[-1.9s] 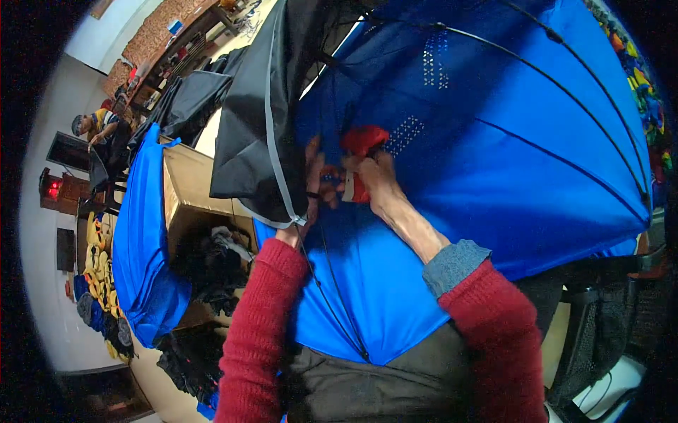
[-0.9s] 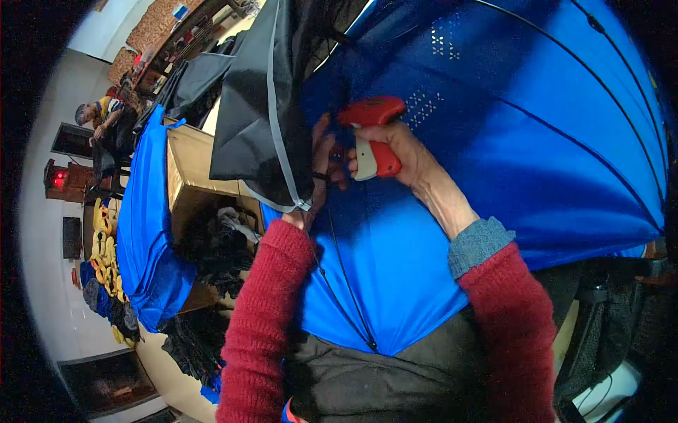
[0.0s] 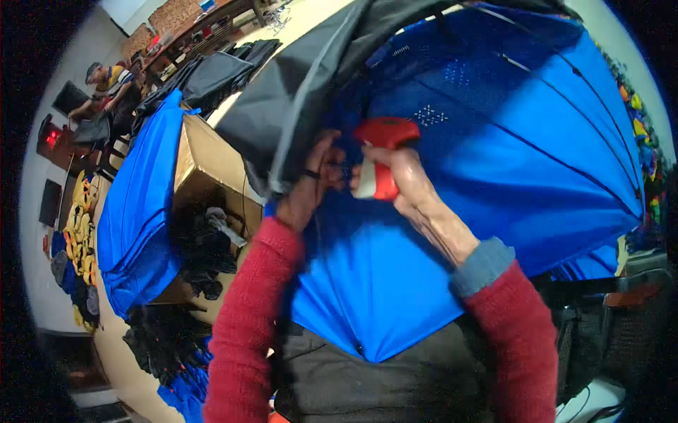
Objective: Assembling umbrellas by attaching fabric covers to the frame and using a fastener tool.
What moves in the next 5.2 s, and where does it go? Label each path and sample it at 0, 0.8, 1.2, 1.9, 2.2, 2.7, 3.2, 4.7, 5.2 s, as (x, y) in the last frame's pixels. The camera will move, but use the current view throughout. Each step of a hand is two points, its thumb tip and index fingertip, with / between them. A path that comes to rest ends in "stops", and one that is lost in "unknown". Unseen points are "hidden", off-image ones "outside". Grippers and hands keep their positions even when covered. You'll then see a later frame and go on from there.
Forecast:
blue and black umbrella: (434, 159) (421, 150) (419, 153) (415, 157) (418, 156) (422, 159) (410, 125) (415, 192) (418, 158)
red and white tagging gun: (382, 148) (399, 233) (394, 235) (388, 244) (387, 243) (405, 246) (660, 196) (271, 83) (406, 175)
left hand: (328, 137)/(337, 138) (354, 224)/(362, 241) (354, 226)/(361, 245) (354, 229)/(357, 252) (355, 230)/(357, 254) (369, 227)/(370, 253) (251, 174)/(258, 184) (325, 158)/(341, 157) (340, 153)/(345, 148)
right hand: (365, 152)/(363, 151) (380, 249)/(381, 241) (376, 244)/(377, 243) (378, 252)/(372, 253) (378, 248)/(370, 251) (392, 256)/(388, 254) (649, 234)/(609, 192) (266, 121)/(268, 108) (393, 187)/(392, 182)

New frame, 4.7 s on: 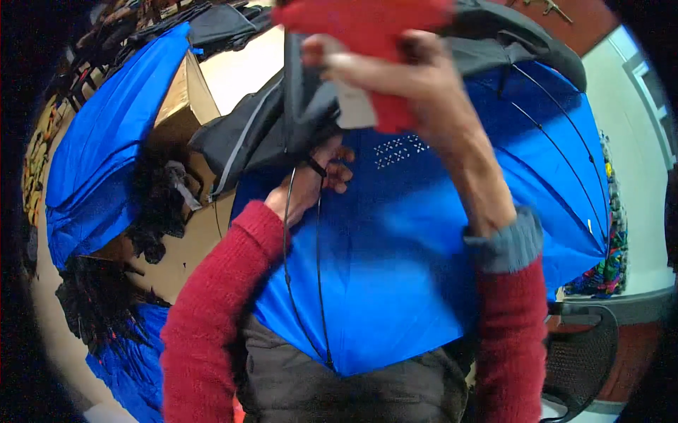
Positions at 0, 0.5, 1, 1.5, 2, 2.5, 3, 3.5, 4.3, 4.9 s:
blue and black umbrella: (413, 190) (416, 161) (411, 171) (413, 164) (412, 160) (412, 156) (424, 151) (424, 153) (429, 151) (432, 153)
red and white tagging gun: (371, 42) (411, 173) (381, 149) (372, 158) (381, 159) (381, 162) (380, 166) (375, 166) (378, 151) (396, 228)
left hand: (340, 134)/(348, 139) (348, 135)/(347, 133) (345, 141)/(344, 137) (335, 134)/(333, 132) (328, 141)/(335, 152) (345, 152)/(344, 167) (344, 158)/(341, 149) (342, 157)/(336, 142) (345, 143)/(344, 150) (336, 215)/(343, 235)
right hand: (356, 72)/(343, 63) (399, 180)/(393, 176) (369, 149)/(367, 146) (361, 157)/(359, 153) (366, 162)/(364, 159) (370, 165)/(366, 161) (376, 163)/(364, 159) (369, 161)/(359, 157) (362, 155)/(361, 157) (380, 241)/(374, 235)

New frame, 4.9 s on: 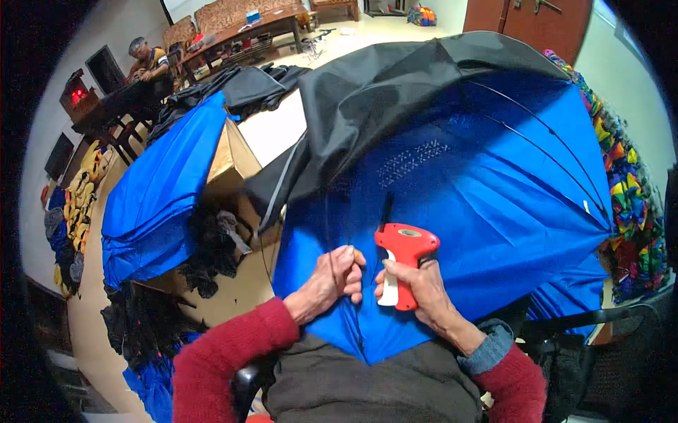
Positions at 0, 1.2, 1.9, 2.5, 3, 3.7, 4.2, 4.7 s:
blue and black umbrella: (429, 185) (416, 191) (415, 193) (414, 192) (422, 193) (441, 162) (431, 156) (453, 200)
red and white tagging gun: (404, 254) (389, 260) (387, 263) (385, 262) (407, 267) (409, 306) (610, 205) (360, 336)
left hand: (353, 246)/(362, 264) (359, 245)/(362, 265) (356, 246)/(358, 267) (355, 248)/(357, 269) (373, 243)/(371, 267) (293, 187)/(281, 200) (291, 168)/(290, 183) (233, 144)/(240, 150)
right hand: (389, 264)/(387, 262) (385, 266)/(377, 266) (381, 269)/(369, 269) (379, 265)/(370, 267) (397, 278)/(392, 275) (406, 335)/(403, 298) (608, 239)/(582, 199) (381, 352)/(372, 324)

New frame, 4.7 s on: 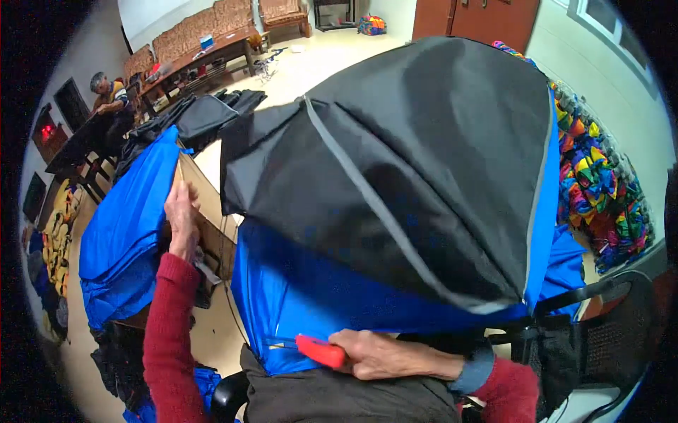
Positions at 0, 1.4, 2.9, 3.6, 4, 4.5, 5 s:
blue and black umbrella: (403, 206) (375, 204) (383, 226) (374, 222) (357, 214) (378, 217) (385, 201)
red and white tagging gun: (321, 352) (388, 326) (369, 180) (343, 195) (335, 213) (338, 220) (341, 218)
left hand: (184, 180)/(192, 185) (306, 187)/(316, 194) (315, 198)/(315, 185) (302, 194)/(308, 201) (281, 215)/(286, 214) (301, 219)/(307, 214) (305, 217)/(305, 207)
right hand: (344, 366)/(331, 339) (377, 355)/(376, 325) (369, 204)/(378, 202) (333, 199)/(333, 197) (330, 215)/(329, 213) stops

